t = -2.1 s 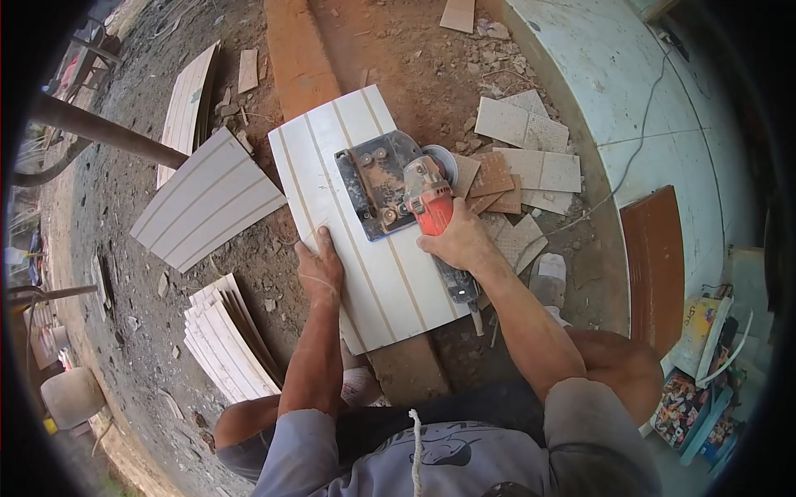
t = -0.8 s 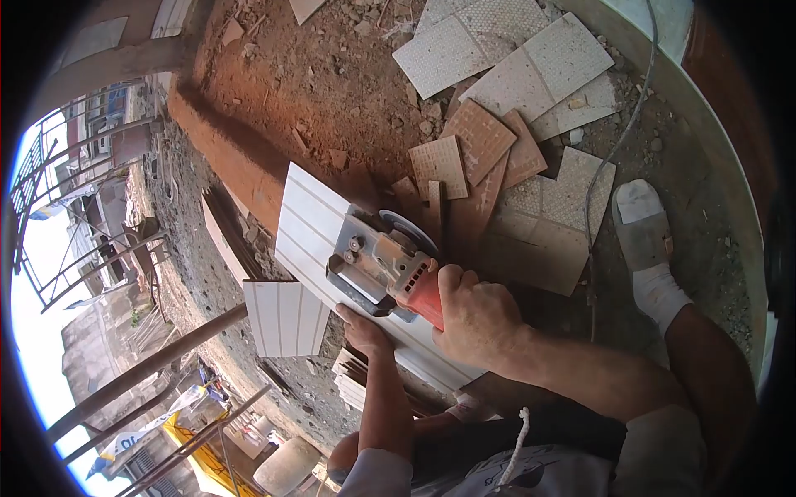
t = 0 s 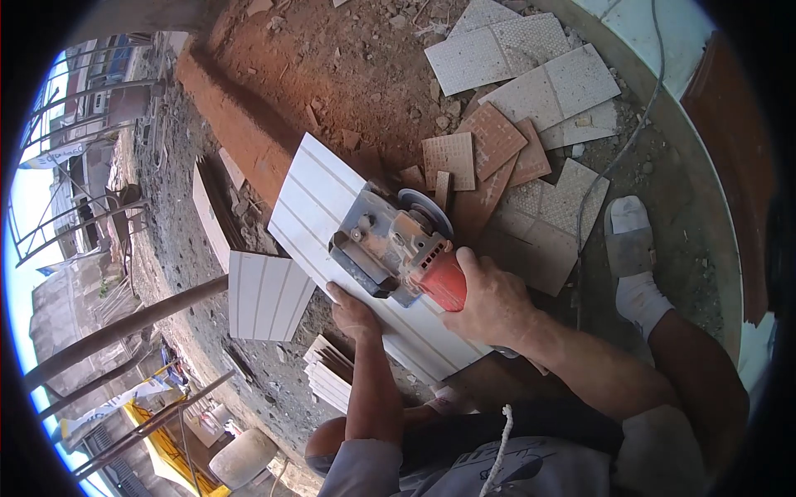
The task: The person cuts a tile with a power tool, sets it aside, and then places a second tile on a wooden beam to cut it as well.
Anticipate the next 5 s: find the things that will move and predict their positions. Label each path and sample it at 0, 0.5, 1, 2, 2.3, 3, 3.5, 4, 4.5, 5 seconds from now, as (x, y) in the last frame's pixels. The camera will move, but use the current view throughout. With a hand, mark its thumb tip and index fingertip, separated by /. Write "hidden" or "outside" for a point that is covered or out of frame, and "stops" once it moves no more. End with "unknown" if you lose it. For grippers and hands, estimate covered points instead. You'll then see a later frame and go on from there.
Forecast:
red angle grinder with metal guide plate: (425, 257) (430, 262) (432, 257) (409, 240) (407, 235) (398, 228) (392, 225) (386, 220) (379, 215) (370, 209)
white tile with tan stripes: (369, 273) (379, 270) (380, 269) (383, 263) (384, 260) (384, 262) (384, 262) stops
right hand: (451, 313)/(466, 256) (453, 320)/(475, 271) (456, 316)/(476, 260) (441, 296)/(456, 245) (440, 291)/(453, 239) (430, 284)/(443, 230) (425, 282)/(439, 229) (421, 276)/(434, 226) (415, 271)/(427, 219) (402, 268)/(419, 212)

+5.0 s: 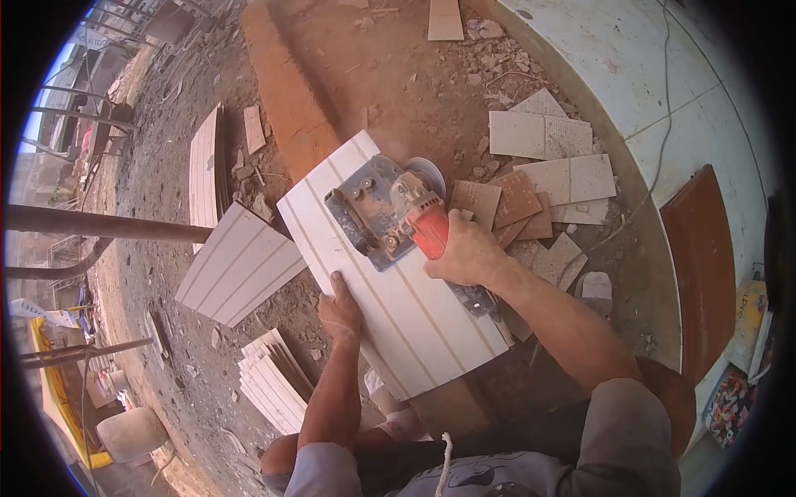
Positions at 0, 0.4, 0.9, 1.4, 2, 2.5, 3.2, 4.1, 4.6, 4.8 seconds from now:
red angle grinder with metal guide plate: (422, 211) (417, 203) (412, 194) (406, 189) (400, 180) (396, 172) (389, 167) (380, 159) (376, 154) (374, 152)
right hand: (434, 269)/(459, 229) (431, 261)/(453, 218) (424, 252)/(446, 210) (419, 244)/(440, 203) (411, 234)/(435, 196) (408, 227)/(429, 190) (400, 219)/(422, 182) (390, 209)/(415, 172) (386, 204)/(412, 166) (386, 201)/(409, 163)

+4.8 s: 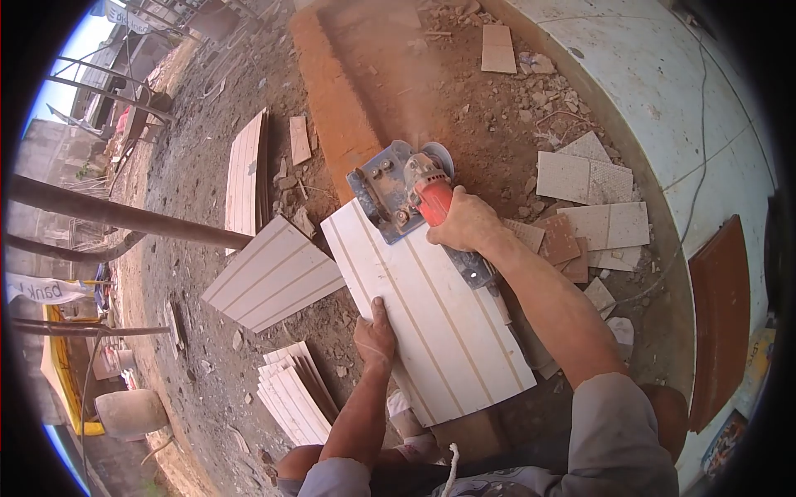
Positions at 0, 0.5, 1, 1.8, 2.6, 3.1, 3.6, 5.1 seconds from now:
red angle grinder with metal guide plate: (430, 186) (425, 180) (419, 175) (425, 170) (435, 186) (445, 205) (460, 228) (428, 174)
right hand: (438, 237)/(462, 200) (433, 231)/(458, 194) (428, 224)/(453, 189) (430, 218)/(456, 182) (439, 237)/(465, 201) (448, 258)/(471, 224) (462, 283)/(485, 251) (429, 222)/(452, 191)

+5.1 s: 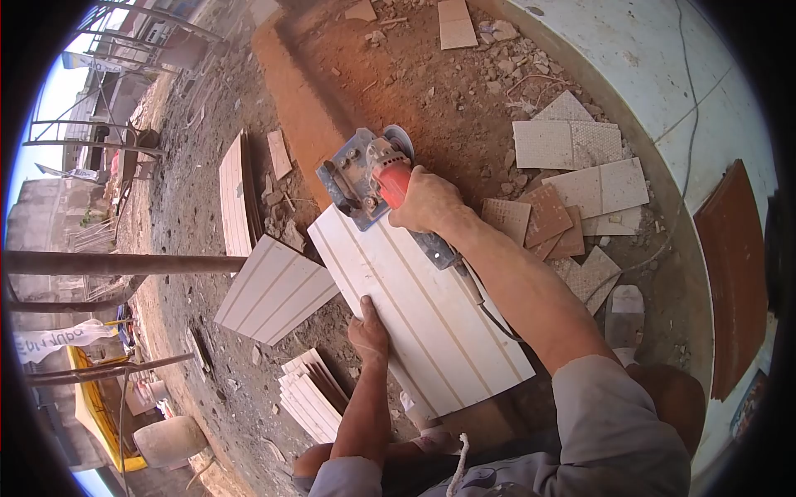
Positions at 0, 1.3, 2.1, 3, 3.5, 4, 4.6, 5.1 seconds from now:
red angle grinder with metal guide plate: (391, 170) (387, 166) (415, 203) (420, 222) (430, 231) (448, 248) (455, 260) (462, 266)
white tile with tan stripes: (413, 286) (411, 288) (412, 295) (417, 304) stops
left hand: (364, 298)/(378, 315) (365, 297)/(378, 314) (363, 297)/(376, 310) (399, 350)/(399, 361) (398, 349)/(399, 356) stops
right hand: (398, 219)/(420, 182) (393, 215)/(419, 179) (426, 256)/(448, 222) (431, 274)/(454, 228) (440, 284)/(465, 239) (459, 302)/(479, 261) (467, 312)/(487, 272) (473, 317)/(491, 280)

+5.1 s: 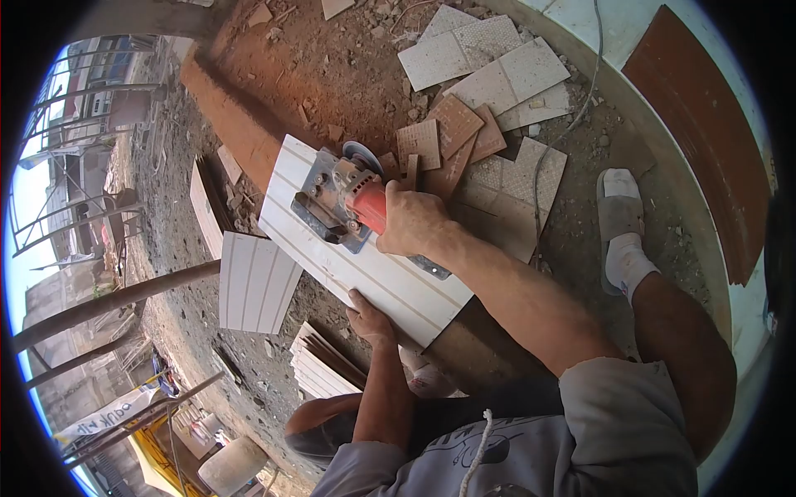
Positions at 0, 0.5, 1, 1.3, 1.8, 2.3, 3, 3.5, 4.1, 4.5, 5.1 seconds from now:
red angle grinder with metal guide plate: (362, 193) (371, 197) (379, 203) (388, 207) (395, 212) (402, 214) (375, 197) (331, 170) (335, 168) (340, 172) (361, 182)
white tile with tan stripes: (357, 248) (347, 256) (343, 259) (340, 260) (340, 262) (339, 261) (348, 256) (321, 235) (317, 236) stops
left hand: (352, 291)/(364, 297) (350, 292)/(360, 290) (346, 292)/(364, 296) (346, 293)/(365, 298) (346, 293)/(366, 295) (346, 293)/(363, 296) (342, 290)/(359, 291) (316, 263)/(334, 269) (313, 265)/(330, 269) (313, 265)/(331, 270) (314, 262)/(333, 264)
right hand: (389, 237)/(399, 198) (401, 241)/(410, 205) (411, 253)/(424, 215) (416, 256)/(430, 216) (420, 261)/(439, 224) (428, 263)/(443, 223) (407, 243)/(414, 207) (356, 211)/(366, 175) (365, 216)/(372, 180) (369, 217)/(378, 181) (391, 232)/(403, 195)

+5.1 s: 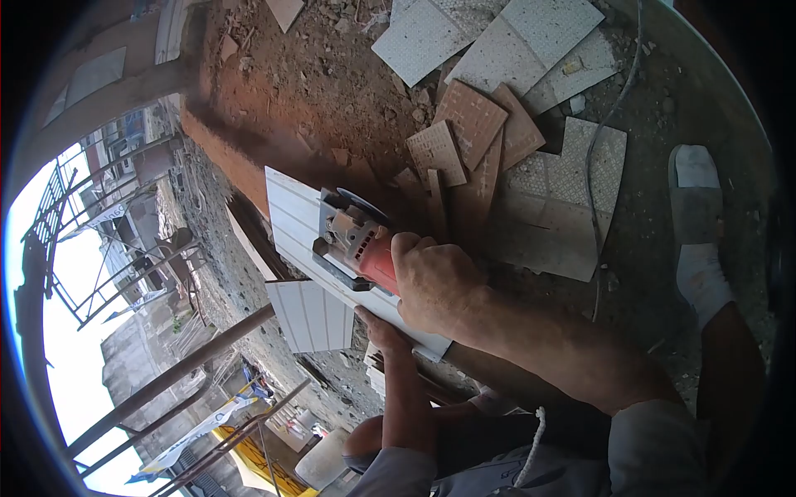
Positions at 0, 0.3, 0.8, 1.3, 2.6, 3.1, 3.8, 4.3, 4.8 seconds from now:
red angle grinder with metal guide plate: (366, 244) (367, 243) (365, 247) (336, 231) (333, 230) (338, 232) (352, 238) (361, 245) (366, 247)
right hand: (414, 295)/(420, 245) (411, 296)/(416, 245) (423, 317)/(438, 257) (401, 283)/(403, 242) (400, 282)/(402, 240) (408, 287)/(411, 243) (424, 296)/(424, 251) (434, 302)/(433, 252) (441, 308)/(440, 252)

